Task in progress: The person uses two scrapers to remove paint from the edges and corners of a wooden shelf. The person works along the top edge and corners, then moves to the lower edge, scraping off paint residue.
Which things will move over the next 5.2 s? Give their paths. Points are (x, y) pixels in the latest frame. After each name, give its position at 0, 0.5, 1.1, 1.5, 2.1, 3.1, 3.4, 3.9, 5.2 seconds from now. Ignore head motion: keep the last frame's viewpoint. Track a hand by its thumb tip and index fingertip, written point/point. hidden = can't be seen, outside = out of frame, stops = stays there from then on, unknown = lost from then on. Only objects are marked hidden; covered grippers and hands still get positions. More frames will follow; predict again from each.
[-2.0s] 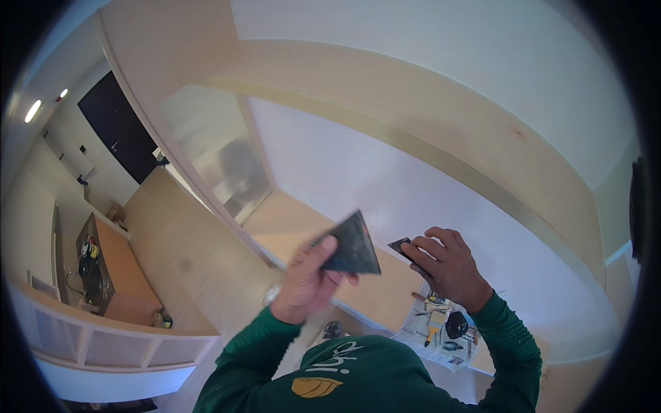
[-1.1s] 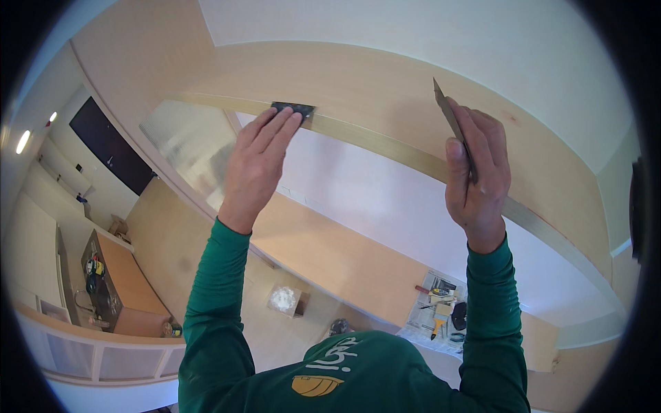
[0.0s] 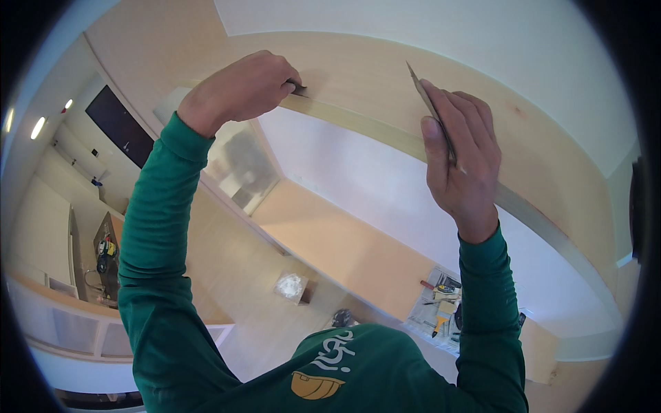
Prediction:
wide dark metal scraper: (296, 88) (294, 66) (302, 105) (291, 113) (323, 99) (308, 127) (264, 95) (276, 92) (274, 75)
narrow dark metal scraper: (430, 109) (440, 105) (438, 106) (440, 107) (444, 105) (454, 100) (453, 98) (446, 87) (448, 94)
left hand: (286, 84)/(291, 82) (287, 73)/(299, 63) (292, 133)/(307, 108) (281, 134)/(293, 111) (315, 92)/(315, 89) (298, 154)/(315, 128) (257, 120)/(266, 95) (265, 118)/(277, 98) (265, 81)/(275, 71)
right hand: (423, 117)/(426, 84) (431, 114)/(438, 84) (426, 113)/(433, 82) (427, 114)/(435, 82) (434, 111)/(441, 82) (460, 105)/(455, 81) (454, 110)/(454, 82) (449, 101)/(447, 72) (445, 104)/(445, 79)

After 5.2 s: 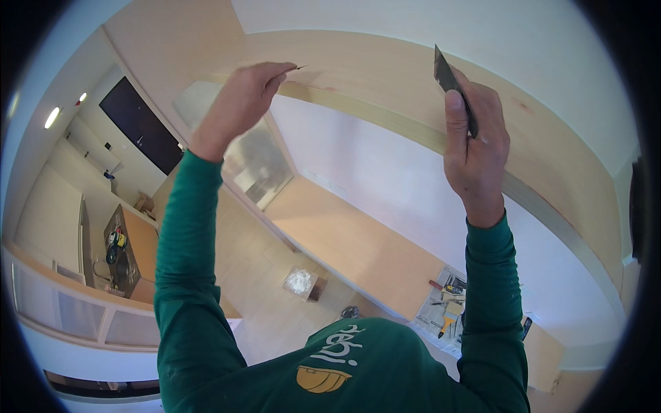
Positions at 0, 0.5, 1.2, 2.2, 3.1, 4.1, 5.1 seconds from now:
wide dark metal scraper: (292, 69) (294, 104) (294, 77) (228, 111) (257, 179) (294, 215) (207, 104)
narrow dark metal scraper: (451, 86) (450, 85) (454, 85) (392, 82) (353, 103) (321, 196) (339, 47)
left hand: (284, 73)/(293, 65) (278, 119)/(291, 101) (301, 70)/(301, 72) (215, 109)/(228, 98) (248, 192)/(249, 170) (270, 210)/(292, 197) (207, 108)/(205, 100)
right hand: (448, 94)/(448, 72) (447, 93)/(447, 71) (450, 94)/(451, 73) (397, 88)/(388, 72) (351, 92)/(349, 101) (341, 228)/(312, 203) (338, 48)/(335, 42)

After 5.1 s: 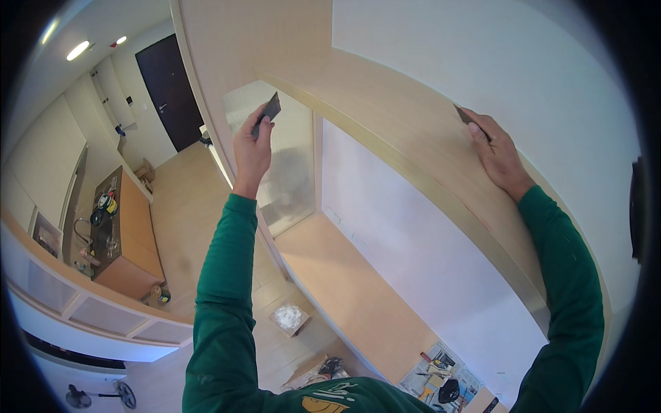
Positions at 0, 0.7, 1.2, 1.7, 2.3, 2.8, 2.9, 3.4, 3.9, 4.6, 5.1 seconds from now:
wide dark metal scraper: (268, 113) (248, 75) (254, 91) (259, 81) (265, 72) (258, 64) (263, 68) (258, 54) (257, 90) (267, 79) (274, 71)
left hand: (267, 117)/(266, 105) (246, 78)/(248, 70) (254, 93)/(257, 81) (257, 91)/(258, 81) (260, 80)/(263, 68) (250, 66)/(260, 59) (256, 68)/(263, 66) (256, 54)/(266, 48) (256, 100)/(261, 85) (249, 76)/(258, 65) (267, 68)/(274, 70)
right hand: (472, 125)/(463, 110) (471, 123)/(464, 113) (470, 122)/(463, 111) (469, 120)/(463, 111) (469, 118)/(463, 110) (469, 116)/(463, 108) stops

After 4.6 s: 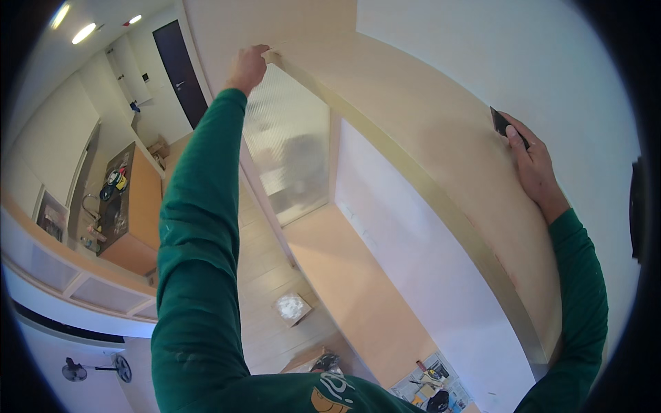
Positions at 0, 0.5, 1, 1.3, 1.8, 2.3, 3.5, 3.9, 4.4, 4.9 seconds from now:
wide dark metal scraper: (277, 62) (285, 54) (273, 51) (281, 59) (281, 69) (279, 53) (270, 315) (248, 338) (250, 337) (258, 352)
narrow dark metal scraper: (504, 125) (502, 123) (503, 125) (503, 123) (503, 124) (503, 124) (326, 71) (295, 58) (290, 57) (309, 33)
left hand: (258, 59)/(269, 46) (277, 50)/(286, 53) (265, 62)/(273, 48) (274, 74)/(281, 57) (272, 87)/(279, 68) (267, 50)/(279, 48) (260, 319)/(267, 306) (240, 341)/(243, 331) (243, 341)/(247, 330) (250, 356)/(255, 346)
right hand: (510, 128)/(502, 116) (509, 126)/(500, 115) (509, 126)/(500, 114) (509, 125)/(500, 114) (508, 125)/(499, 114) (509, 127)/(501, 116) (333, 73)/(326, 68) (297, 60)/(294, 57) (297, 57)/(292, 53) (317, 41)/(314, 35)

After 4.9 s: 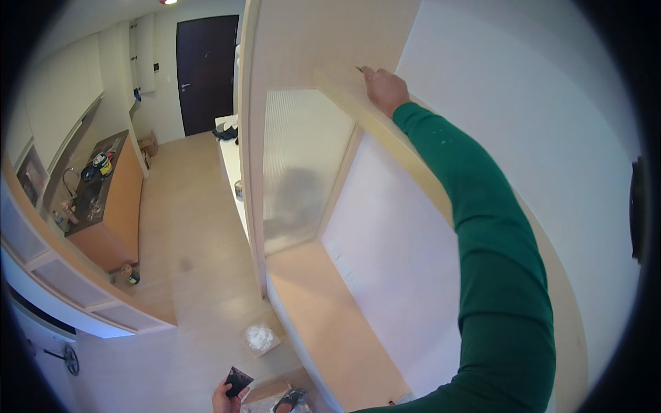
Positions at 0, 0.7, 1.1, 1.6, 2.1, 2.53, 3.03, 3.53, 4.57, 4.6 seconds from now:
wide dark metal scraper: (238, 381) (256, 371) (330, 397) outside outside hidden hidden hidden hidden hidden
narrow dark metal scraper: (362, 69) (421, 111) outside outside outside hidden hidden hidden hidden hidden
left hand: (229, 384)/(233, 374) (246, 367)/(260, 358) (328, 381)/(343, 382) outside outside unknown
right hand: (368, 79)/(364, 73) (421, 116)/(420, 109) outside outside outside unknown

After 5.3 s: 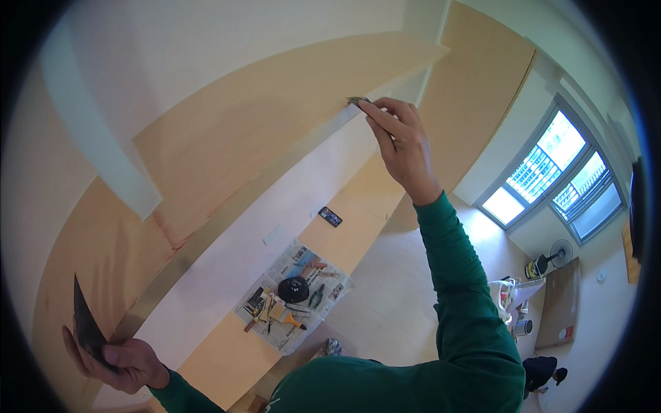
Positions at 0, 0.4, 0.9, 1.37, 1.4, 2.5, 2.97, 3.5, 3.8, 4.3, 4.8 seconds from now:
wide dark metal scraper: (88, 328) (90, 323) (91, 322) (90, 316) (90, 316) (90, 317) (93, 319) (93, 317) (91, 318) (91, 311) (89, 302)
narrow dark metal scraper: (365, 106) (372, 95) (374, 95) (370, 97) (370, 96) (363, 94) (360, 92) (359, 90) (359, 91) (353, 79) (350, 122)
left hand: (100, 351)/(73, 336) (102, 349)/(78, 333) (100, 346)/(76, 328) (99, 342)/(76, 323) (98, 341)/(76, 323) (100, 342)/(77, 323) (101, 344)/(79, 327) (100, 341)/(79, 322) (98, 341)/(78, 322) (95, 334)/(76, 318) (95, 329)/(77, 309)
right hand: (370, 124)/(360, 109) (382, 103)/(372, 96) (373, 101)/(363, 94) (378, 103)/(368, 99) (378, 97)/(369, 95) (367, 96)/(361, 95) (358, 94)/(354, 95) (356, 95)/(353, 95) (361, 86)/(355, 86) (358, 77)/(351, 78) (355, 117)/(344, 121)

